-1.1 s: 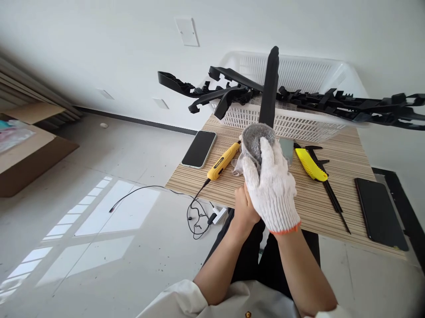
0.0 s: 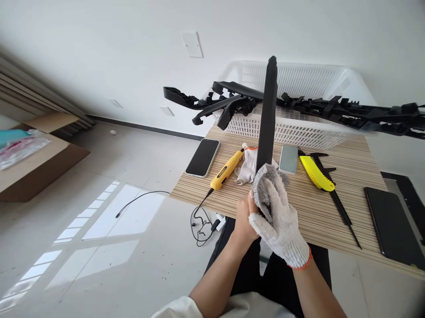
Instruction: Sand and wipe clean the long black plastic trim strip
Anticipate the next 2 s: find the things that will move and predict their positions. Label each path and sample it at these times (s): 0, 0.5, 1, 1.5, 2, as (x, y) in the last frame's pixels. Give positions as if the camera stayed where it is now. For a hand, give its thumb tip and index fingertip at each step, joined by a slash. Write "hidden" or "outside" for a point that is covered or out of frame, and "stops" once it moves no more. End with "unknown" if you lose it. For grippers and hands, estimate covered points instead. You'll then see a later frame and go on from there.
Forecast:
long black plastic trim strip: (266, 144) (266, 148) (267, 152) (271, 153) (281, 154)
grey wiping cloth: (264, 187) (265, 207) (272, 212) (270, 209) (278, 208)
right hand: (251, 210)/(263, 178) (280, 219)/(262, 211) (278, 211)/(263, 202) (265, 223)/(262, 196) (267, 215)/(277, 193)

